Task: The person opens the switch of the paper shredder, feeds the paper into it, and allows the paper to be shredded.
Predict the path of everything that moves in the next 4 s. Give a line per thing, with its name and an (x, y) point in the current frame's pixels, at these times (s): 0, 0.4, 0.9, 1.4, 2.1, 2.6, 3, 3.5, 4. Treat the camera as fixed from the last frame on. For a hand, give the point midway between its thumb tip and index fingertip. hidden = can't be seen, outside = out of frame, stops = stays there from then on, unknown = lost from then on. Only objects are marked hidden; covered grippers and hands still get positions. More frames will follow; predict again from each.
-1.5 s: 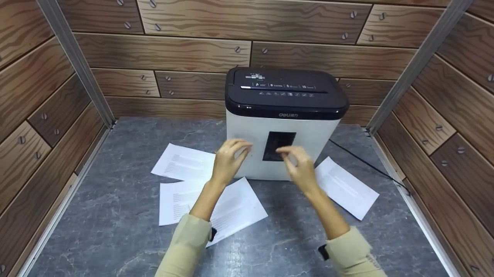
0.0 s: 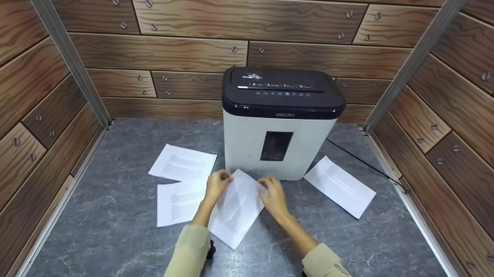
white printed paper sheet: (238, 207) (245, 197) (254, 189) (262, 176) (273, 164) (279, 156) (285, 146) (292, 127) (299, 95)
left hand: (239, 180) (238, 174) (242, 169) (248, 162) (254, 150) (260, 142) (264, 130) (268, 110) (273, 78)
right hand: (265, 189) (276, 187) (287, 178) (298, 168) (311, 156) (320, 147) (328, 134) (340, 113) (355, 77)

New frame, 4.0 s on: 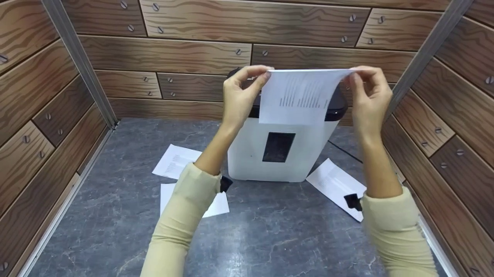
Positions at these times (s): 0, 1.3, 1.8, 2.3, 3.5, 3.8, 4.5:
white printed paper sheet: (299, 95) (301, 87) (293, 84) (296, 80) (291, 82) (290, 86) (288, 88)
left hand: (275, 79) (272, 81) (271, 79) (272, 78) (269, 80) (267, 84) (268, 113)
right hand: (355, 79) (329, 93) (323, 96) (339, 80) (333, 83) (332, 87) (324, 114)

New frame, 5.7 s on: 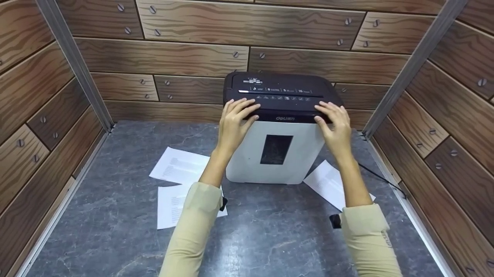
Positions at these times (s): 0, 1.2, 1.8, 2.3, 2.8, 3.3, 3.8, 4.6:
white printed paper sheet: (176, 204) (176, 204) (176, 204) (176, 204) (176, 204) (176, 204) (176, 204) (193, 200)
left hand: (265, 115) (266, 115) (266, 115) (266, 115) (265, 115) (261, 122) (237, 169) (204, 189)
right hand: (321, 116) (321, 116) (321, 117) (321, 117) (321, 117) (313, 125) (241, 184) (226, 216)

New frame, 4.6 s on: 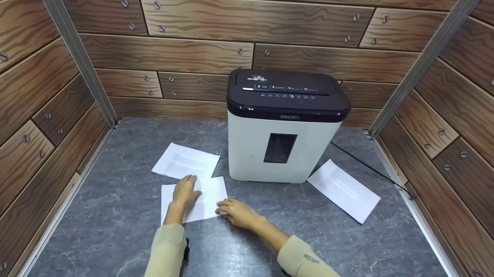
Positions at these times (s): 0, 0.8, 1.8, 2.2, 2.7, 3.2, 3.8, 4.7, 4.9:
white printed paper sheet: (194, 199) (201, 204) (218, 203) (224, 199) (238, 190) (253, 173) (263, 164) (271, 164) (273, 162)
left hand: (207, 187) (204, 191) (211, 186) (217, 185) (236, 174) (249, 160) (249, 155) (255, 157) (257, 154)
right hand: (228, 215) (237, 215) (250, 191) (259, 187) (268, 174) (285, 160) (295, 163) (305, 161) (308, 158)

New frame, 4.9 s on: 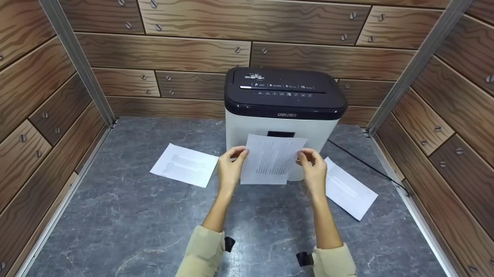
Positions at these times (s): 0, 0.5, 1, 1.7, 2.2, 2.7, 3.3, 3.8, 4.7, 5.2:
white printed paper sheet: (270, 159) (280, 146) (290, 122) (305, 85) (298, 88) (294, 91) (291, 100) (287, 90) (287, 90) hidden
left hand: (255, 152) (261, 139) (267, 114) (272, 86) (269, 90) (268, 94) (266, 99) (265, 111) stops
right hand: (305, 155) (317, 140) (332, 114) (346, 84) (333, 94) (325, 99) (326, 103) (325, 113) stops

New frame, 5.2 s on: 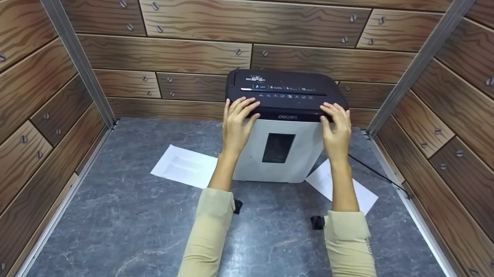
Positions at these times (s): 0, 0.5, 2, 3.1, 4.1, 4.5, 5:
right hand: (326, 117) (326, 117) (326, 117) (326, 117) (329, 119) (337, 166) (328, 204)

